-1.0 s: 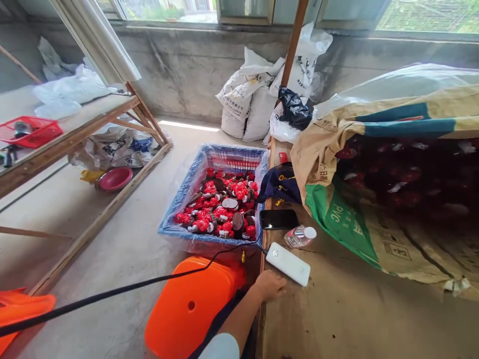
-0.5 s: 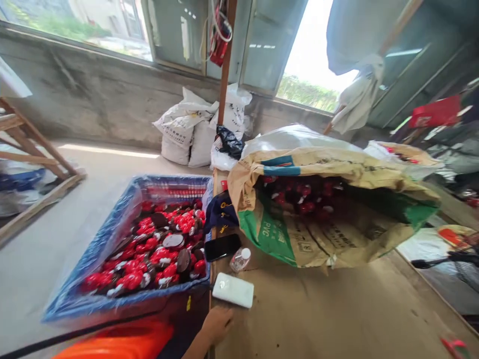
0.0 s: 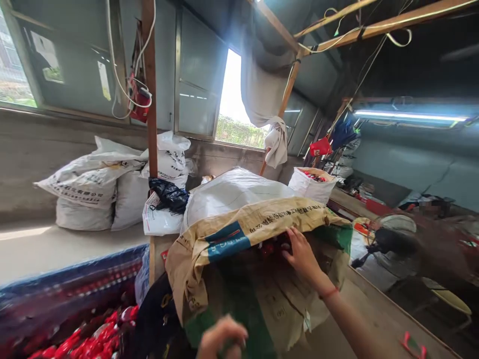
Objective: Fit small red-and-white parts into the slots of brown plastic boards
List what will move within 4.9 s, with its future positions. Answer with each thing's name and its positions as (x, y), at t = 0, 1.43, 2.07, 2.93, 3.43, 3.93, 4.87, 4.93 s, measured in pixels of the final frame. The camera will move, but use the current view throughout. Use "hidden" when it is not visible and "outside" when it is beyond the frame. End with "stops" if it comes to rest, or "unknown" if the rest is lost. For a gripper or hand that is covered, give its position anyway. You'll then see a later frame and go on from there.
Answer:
large brown and grey woven sack: (254, 244) (239, 236) (244, 235) (264, 273) (264, 294) (264, 279) (257, 258) (257, 258)

